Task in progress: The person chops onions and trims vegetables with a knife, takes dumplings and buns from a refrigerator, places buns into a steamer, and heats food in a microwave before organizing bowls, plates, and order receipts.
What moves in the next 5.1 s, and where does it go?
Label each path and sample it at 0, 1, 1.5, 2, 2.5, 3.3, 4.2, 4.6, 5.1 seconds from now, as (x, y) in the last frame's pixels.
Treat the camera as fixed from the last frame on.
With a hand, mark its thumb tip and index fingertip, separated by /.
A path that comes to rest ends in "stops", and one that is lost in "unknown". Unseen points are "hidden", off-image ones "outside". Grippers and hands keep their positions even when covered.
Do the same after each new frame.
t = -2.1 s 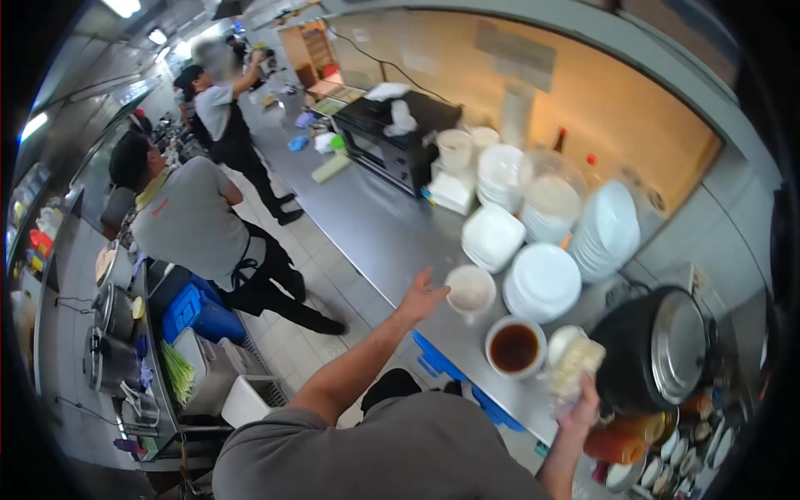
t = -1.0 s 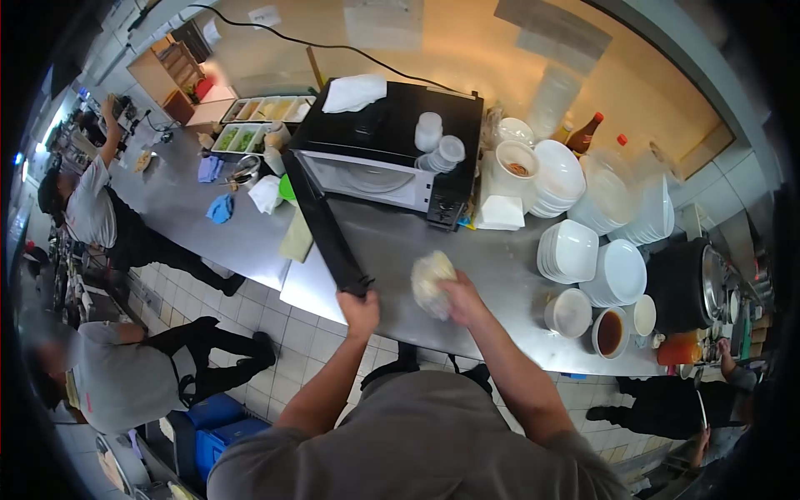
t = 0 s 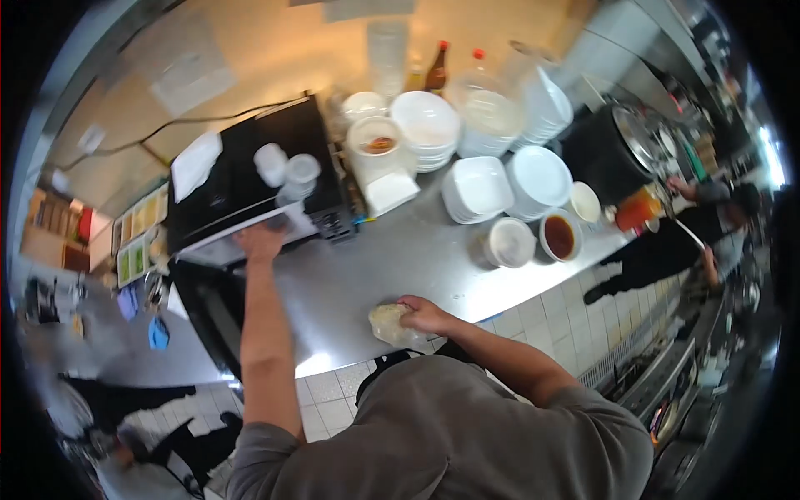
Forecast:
plastic bag of pale food: (394, 325) (384, 300) hidden hidden hidden hidden hidden hidden hidden
black microwave door: (210, 312) (210, 312) (210, 312) (256, 251) stops
clear plastic microwave cover: hidden (319, 303) (321, 290) (426, 318) (479, 249) (434, 110) stops
cream paper bowl: (584, 203) (584, 203) (584, 203) (584, 203) (584, 203) (584, 203) (583, 208) (533, 253) (575, 192)
paper order receipts: hidden hidden hidden hidden hidden hidden (668, 273) (668, 273) (630, 311)
left hand: (286, 226)/(262, 209) (334, 300)/(306, 290) (296, 415)/(277, 406) (312, 291)/(305, 264) (363, 324)/(345, 304) (542, 207)/(532, 210) (513, 221)/(493, 204) (375, 332)/(357, 306) (340, 314)/(330, 309)
right hand: (401, 321)/(393, 307) (402, 301)/(388, 281) (290, 305)/(283, 281) (436, 368)/(429, 341) (530, 276)/(519, 268) (592, 196)/(579, 202) (600, 216)/(602, 215) (567, 241)/(567, 231) (597, 199)/(602, 200)

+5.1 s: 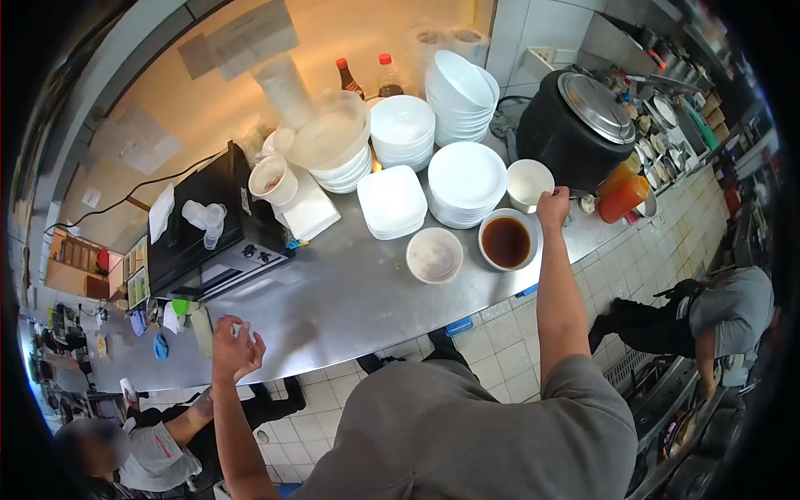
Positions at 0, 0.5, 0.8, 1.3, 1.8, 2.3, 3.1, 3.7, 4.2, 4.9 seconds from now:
paper order receipts: (252, 366) (201, 380) (199, 422) (161, 400) (175, 387) (189, 376) (193, 346) (207, 355) (208, 385) (220, 401)
round white plate: (466, 175) (466, 175) (466, 175) (407, 239) (319, 331) stops
white paper napkin: hidden hidden hidden hidden hidden hidden (301, 215) (301, 215) (297, 218) (297, 258)
left hand: (247, 329)/(241, 324) (248, 342)/(243, 333) (265, 362)/(257, 356) (220, 350)/(219, 350) (231, 340)/(228, 334) (238, 327)/(239, 322) (252, 345)/(239, 338) (245, 362)/(236, 355) (264, 373)/(259, 361) (276, 392)/(269, 374)
right hand: (549, 189)/(557, 189) (493, 181)/(505, 176) (498, 166)/(505, 171) (442, 235)/(451, 209) (322, 307)/(326, 300) (286, 292)/(287, 294) (324, 263)/(326, 262) (418, 148)/(420, 147) (302, 236)/(297, 230) (305, 288)/(306, 287)

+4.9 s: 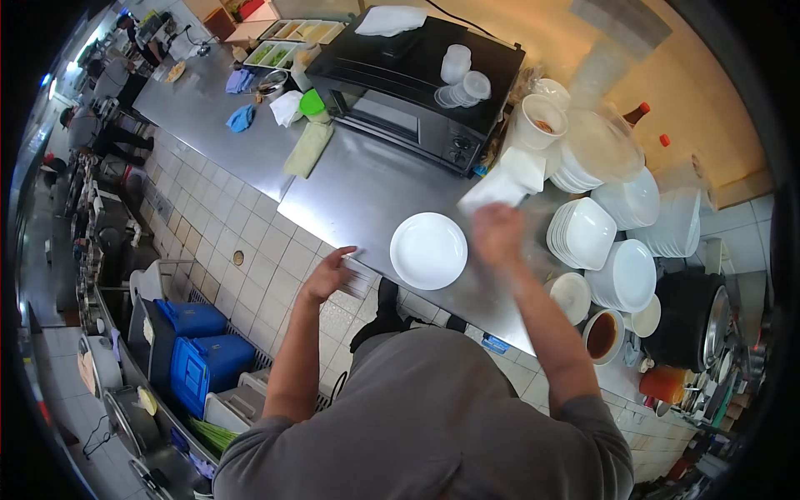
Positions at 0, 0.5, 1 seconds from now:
paper order receipts: (356, 279) (386, 290) (396, 286)
white paper napkin: (492, 194) (432, 247) (432, 247)
deep white bowl: (681, 221) (681, 221) (703, 222)
left hand: (347, 273)/(353, 250) (380, 284)/(386, 254) (393, 281)/(400, 249)
right hand: (477, 224)/(477, 223) (555, 228)/(559, 222) (701, 232)/(702, 224)

